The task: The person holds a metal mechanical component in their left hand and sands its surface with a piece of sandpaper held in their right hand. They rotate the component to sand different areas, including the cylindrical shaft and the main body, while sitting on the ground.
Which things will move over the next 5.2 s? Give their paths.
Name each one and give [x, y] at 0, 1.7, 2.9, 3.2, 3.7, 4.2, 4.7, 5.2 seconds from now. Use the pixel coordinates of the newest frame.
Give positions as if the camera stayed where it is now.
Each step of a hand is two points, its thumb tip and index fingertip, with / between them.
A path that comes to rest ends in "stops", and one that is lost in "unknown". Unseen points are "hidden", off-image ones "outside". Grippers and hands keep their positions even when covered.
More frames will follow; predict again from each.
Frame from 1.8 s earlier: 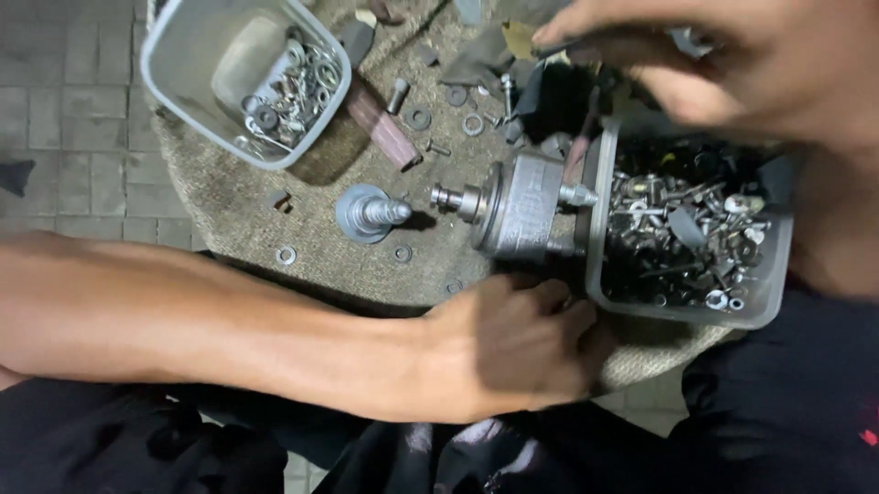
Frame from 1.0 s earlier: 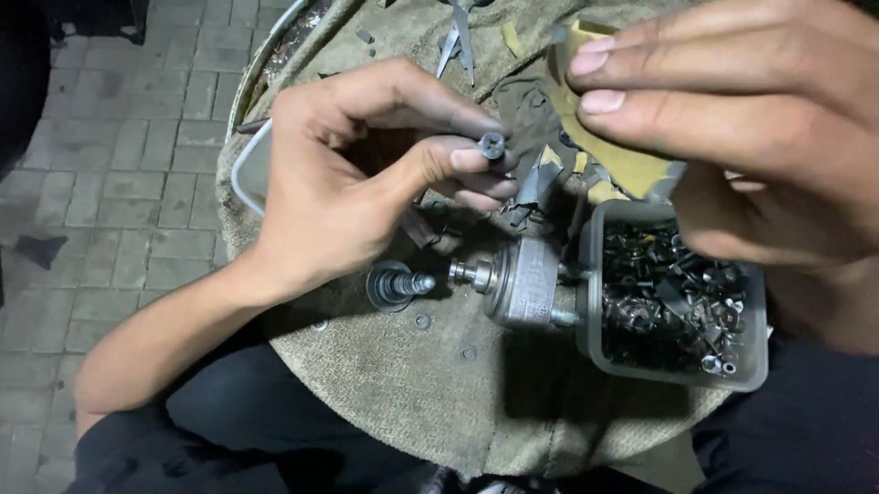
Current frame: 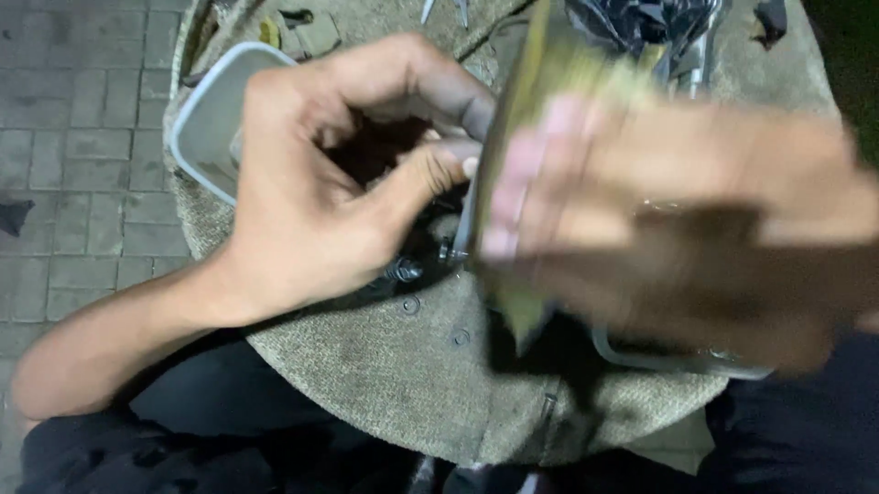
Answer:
yellow-backed gray sandpaper: [536, 158] hidden [544, 187] [573, 135] [592, 115] [574, 151] [559, 197] [554, 201]
left hand: [496, 149]/[491, 142] [488, 141]/[498, 144] [497, 158]/[503, 156] [503, 165]/[519, 161] [507, 170]/[527, 179] [507, 159]/[527, 173] [503, 165]/[507, 164] [498, 160]/[500, 159]

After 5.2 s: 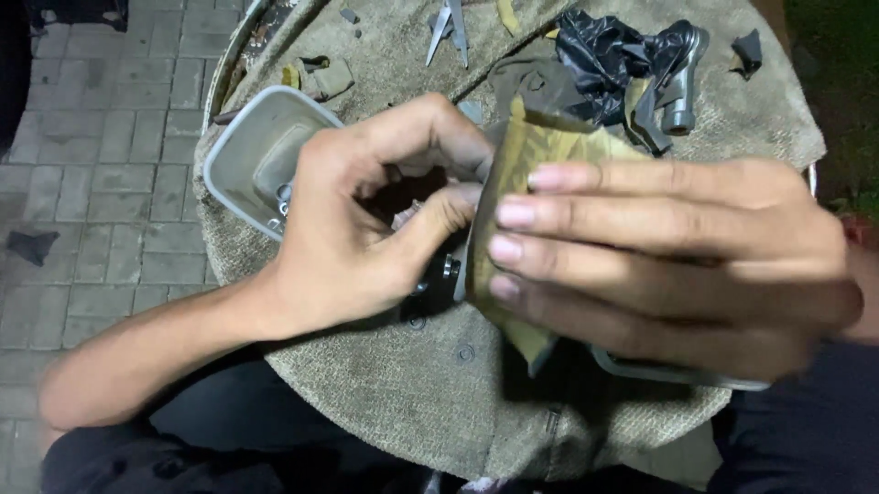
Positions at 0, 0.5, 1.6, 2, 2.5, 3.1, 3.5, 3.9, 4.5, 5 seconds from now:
yellow-backed gray sandpaper: [536, 220] [538, 185] [546, 130] [543, 129] [527, 184] [527, 139] [520, 155] [534, 135] [567, 79] [585, 89]
left hand: [485, 185]/[488, 184] [476, 178]/[480, 172] [479, 161]/[478, 146] [485, 167]/[481, 164] [478, 175]/[481, 159] [480, 164]/[482, 166] [478, 161]/[487, 179] [474, 173]/[472, 175] [458, 201]/[463, 197] [450, 203]/[453, 204]
right hand: [531, 297]/[509, 271] [528, 309]/[493, 283] [568, 219]/[534, 157] [512, 199]/[507, 169] [556, 253]/[503, 222] [539, 272]/[504, 269] [520, 310]/[475, 277] [584, 215]/[519, 204] [562, 74]/[524, 49] [542, 134]/[543, 119]

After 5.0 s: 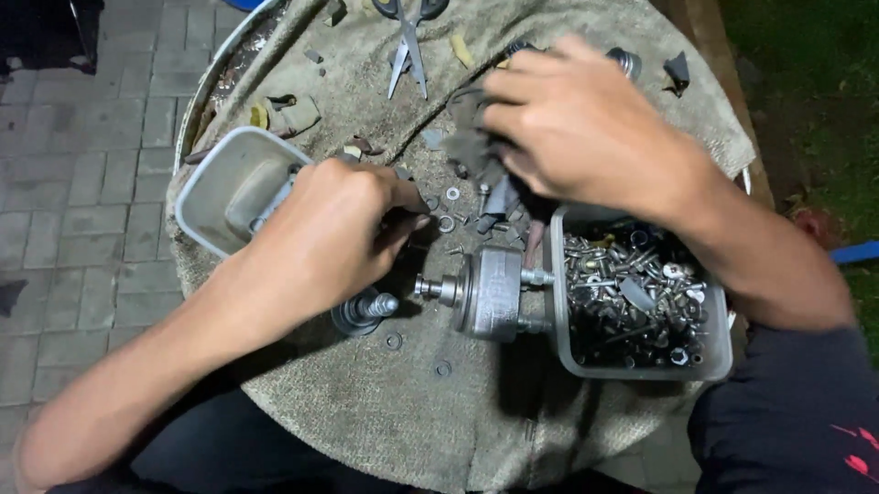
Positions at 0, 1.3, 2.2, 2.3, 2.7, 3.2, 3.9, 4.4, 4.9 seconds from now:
yellow-backed gray sandpaper: [529, 117] [504, 136] [508, 143] [512, 140] [507, 147] [509, 84] [468, 178] [461, 200] [463, 154]
small flat-head metal screw: hidden [474, 192] [467, 154] [458, 137] [436, 137] [455, 146] hidden hidden hidden
left hand: [413, 227]/[416, 228] [454, 200]/[466, 188] [466, 160]/[459, 145] [454, 142]/[450, 131] [447, 139]/[425, 123] [450, 158]/[439, 130] [441, 159]/[433, 141] stops
right hand: [495, 159]/[495, 145] [521, 177]/[511, 163] [491, 190]/[491, 173] [485, 173]/[483, 151] [513, 147]/[499, 136] [524, 110]/[626, 5] [468, 224]/[458, 196] [471, 207]/[463, 196] [478, 197]/[447, 164]

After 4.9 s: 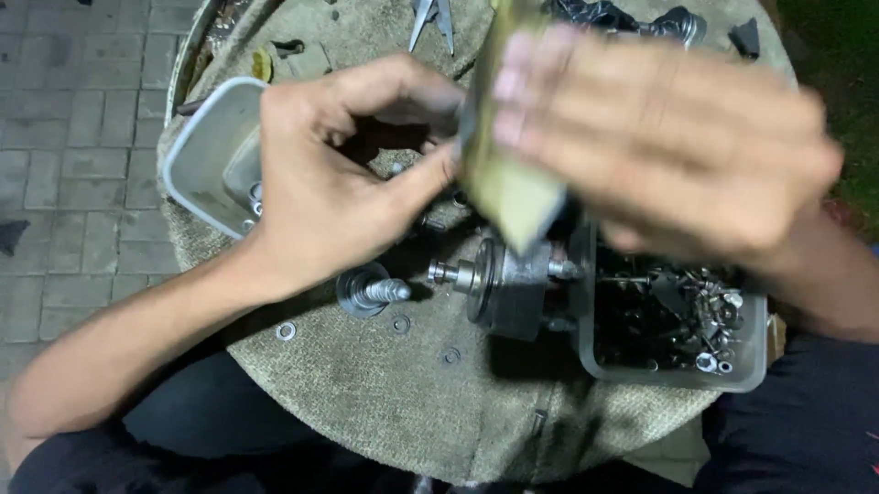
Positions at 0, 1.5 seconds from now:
yellow-backed gray sandpaper: [511, 130] [533, 286]
left hand: [479, 137]/[470, 118] [480, 299]/[492, 273]
right hand: [525, 186]/[487, 142] [537, 279]/[517, 228]

